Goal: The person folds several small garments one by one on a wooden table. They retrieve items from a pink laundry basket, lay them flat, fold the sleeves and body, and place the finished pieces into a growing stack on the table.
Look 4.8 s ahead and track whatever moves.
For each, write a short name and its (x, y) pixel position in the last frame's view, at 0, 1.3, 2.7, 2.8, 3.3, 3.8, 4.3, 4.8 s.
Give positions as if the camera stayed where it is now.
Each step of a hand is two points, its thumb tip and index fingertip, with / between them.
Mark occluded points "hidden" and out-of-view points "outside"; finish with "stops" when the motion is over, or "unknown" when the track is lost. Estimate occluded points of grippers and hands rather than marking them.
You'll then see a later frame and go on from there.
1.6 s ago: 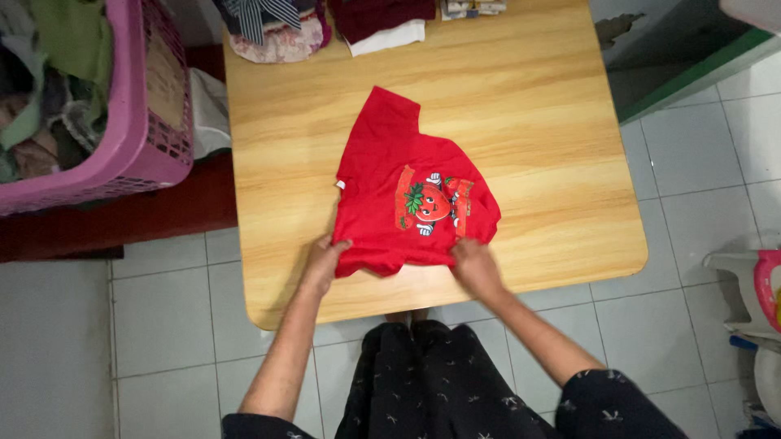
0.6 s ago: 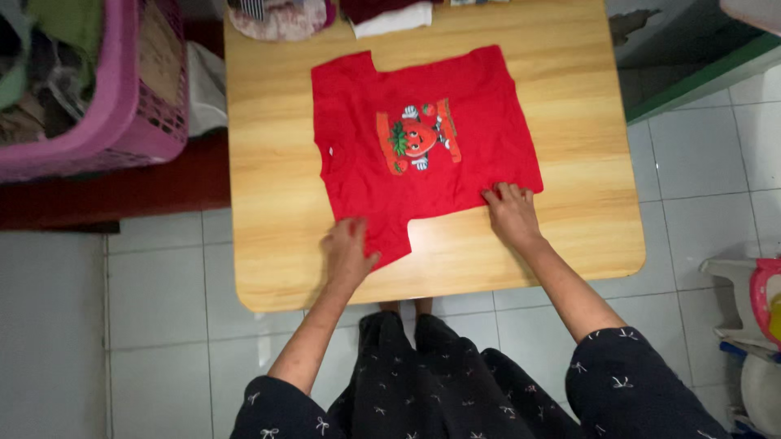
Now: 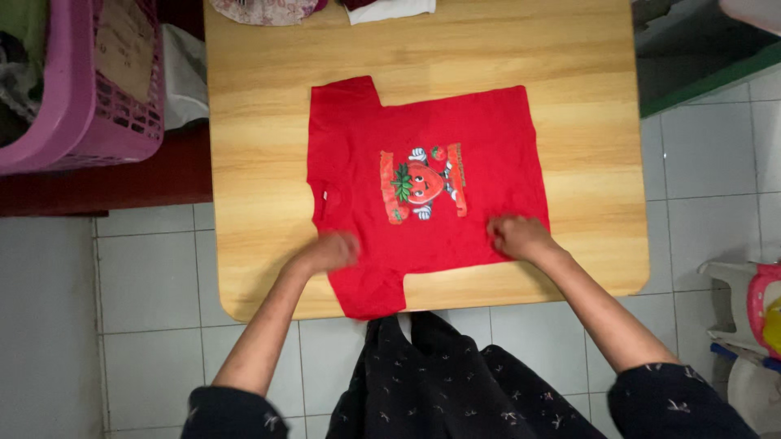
red strawberry T-shirt: (423, 185) (423, 185) (452, 203) (439, 206) (443, 163) stops
left hand: (352, 257)/(353, 254) (357, 223)/(338, 195) (291, 191)/(303, 167) (289, 145)/(299, 121) (367, 183)/(359, 150) (372, 188)/(354, 155) (364, 222)/(347, 191) (406, 249)/(399, 217)
right hand: (494, 237)/(493, 230) (508, 195)/(523, 177) (603, 154)/(605, 149) (602, 129)/(603, 125) (504, 152)/(512, 136) (483, 150)/(495, 127) (430, 205)/(436, 178) (438, 230)/(440, 202)

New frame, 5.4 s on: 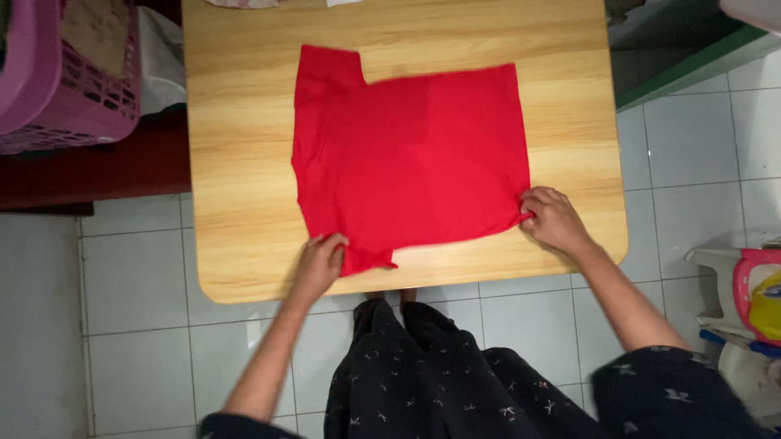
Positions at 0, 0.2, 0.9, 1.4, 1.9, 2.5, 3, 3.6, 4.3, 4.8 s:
red strawberry T-shirt: (409, 165) (412, 179) (397, 171) (387, 162) (394, 147) (403, 179) (406, 187) (394, 151) (375, 144) (368, 158)
left hand: (341, 250)/(344, 244) (320, 234)/(320, 224) (325, 206)/(336, 198) (308, 201)/(308, 183) (327, 144)/(327, 142) (303, 194)/(281, 177) (294, 186)/(280, 172) (337, 183)/(330, 166) (305, 211)/(275, 195) (295, 204)/(282, 200)
right hand: (527, 221)/(525, 213) (538, 214)/(532, 216) (456, 199)/(453, 170) (420, 190)/(402, 177) (495, 141)/(486, 129) (434, 198)/(424, 176) (380, 202)/(376, 181) (491, 181)/(507, 177) (428, 185)/(445, 159) (440, 188)/(442, 161)

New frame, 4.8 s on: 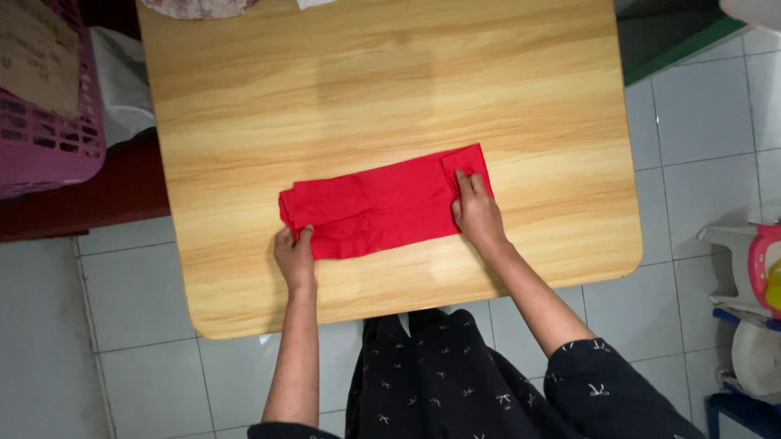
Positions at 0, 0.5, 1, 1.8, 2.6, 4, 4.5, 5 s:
red strawberry T-shirt: (384, 205) (427, 197) (440, 196) (431, 217) (500, 57) outside stops
left hand: (307, 226)/(293, 221) (453, 222)/(437, 191) (395, 188)/(397, 163) (392, 201)/(381, 195) (455, 108)/(448, 70) (223, 57)/(206, 26) outside outside
right hand: (458, 199)/(460, 170) (500, 178)/(466, 176) (481, 198)/(483, 176) (459, 232)/(474, 216) (529, 100)/(531, 68) (302, 47)/(283, 16) (7, 93)/outside (43, 178)/(31, 173)

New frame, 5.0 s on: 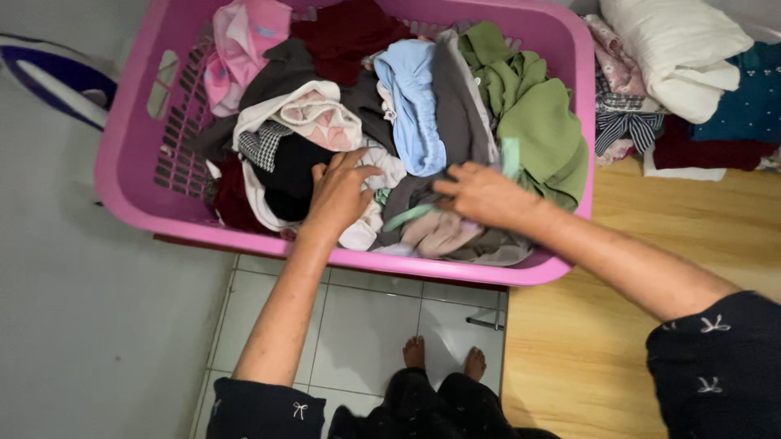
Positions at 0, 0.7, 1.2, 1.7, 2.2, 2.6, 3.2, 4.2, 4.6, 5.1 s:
white strawberry-print baby bodysuit: hidden hidden hidden hidden hidden (442, 137) (443, 143) (482, 117) (492, 153) (672, 183)
light blue garment: (412, 104) (412, 104) (412, 104) (412, 104) (412, 104) (479, 88) (505, 79) stops
pale pink cloth: hidden hidden hidden hidden hidden (449, 106) (445, 114) (451, 80) (444, 108) (484, 133)
dark gray garment: (454, 116) (479, 105) (479, 105) (479, 105) (479, 105) (525, 109) (529, 118) (529, 118) hidden hidden
left hand: (366, 194)/(377, 174) (373, 203)/(385, 196) (366, 224)/(369, 199) (365, 201)/(360, 193) (375, 211)/(369, 202) (389, 167)/(385, 131) (381, 164)/(384, 160) (400, 101)/(395, 65) (433, 145)/(442, 117) (576, 170)/(589, 121)
right hand: (457, 208)/(439, 200) (482, 210)/(470, 189) (490, 232)/(477, 193) (484, 226)/(475, 193) (421, 181)/(410, 158) (477, 134)/(482, 125) (456, 139)/(467, 107) (521, 83)/(516, 60) (504, 136)/(534, 95) (761, 150)/outside

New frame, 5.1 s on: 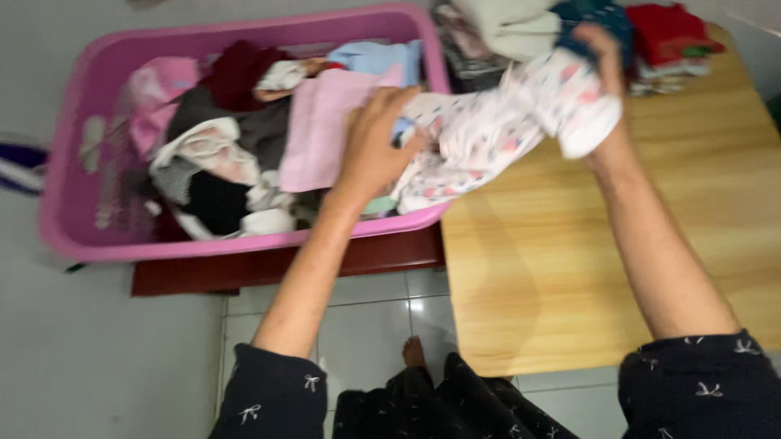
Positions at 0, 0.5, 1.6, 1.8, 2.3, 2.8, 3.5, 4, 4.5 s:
white strawberry-print baby bodysuit: (500, 128) (647, 208) (575, 235) (582, 243) (574, 270) (579, 256) (573, 238) (573, 238) (584, 224)
pale pink cloth: (323, 128) (249, 122) stops
left hand: (420, 139)/(414, 94) (597, 195)/(601, 195) (539, 305)/(540, 305) (514, 242)/(507, 229) (518, 218)/(505, 233) (503, 185)/(500, 192) (520, 233)/(508, 208) (518, 296)/(515, 266) (540, 296)/(544, 288)
right hand: (557, 81)/(578, 38) (692, 149)/(703, 132) (648, 276)/(641, 273) (649, 255)/(638, 249) (607, 210)/(604, 200) (605, 208)/(605, 204) (620, 218)/(627, 201) (633, 272)/(634, 251) (648, 266)/(644, 256)

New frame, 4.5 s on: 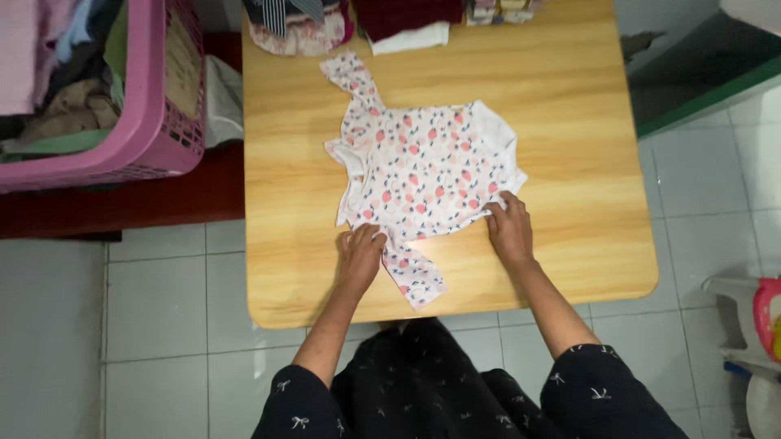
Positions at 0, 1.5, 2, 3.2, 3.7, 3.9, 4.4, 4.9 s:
white strawberry-print baby bodysuit: (427, 171) (435, 193) (435, 193) (425, 212) (421, 209) (423, 216) (424, 210) (421, 219)
left hand: (377, 247)/(383, 239) (376, 210)/(366, 182) (380, 210)/(368, 183) (371, 273)/(377, 270) (362, 249)/(359, 230) (364, 250)/(360, 230) (369, 260)/(373, 239) (379, 268)/(374, 250)
right hand: (490, 217)/(488, 206) (400, 193)/(393, 173) (490, 175)/(497, 155) (492, 250)/(487, 240) (481, 223)/(479, 196) (460, 234)/(462, 218) (461, 218)/(462, 205) (466, 213)/(461, 186)

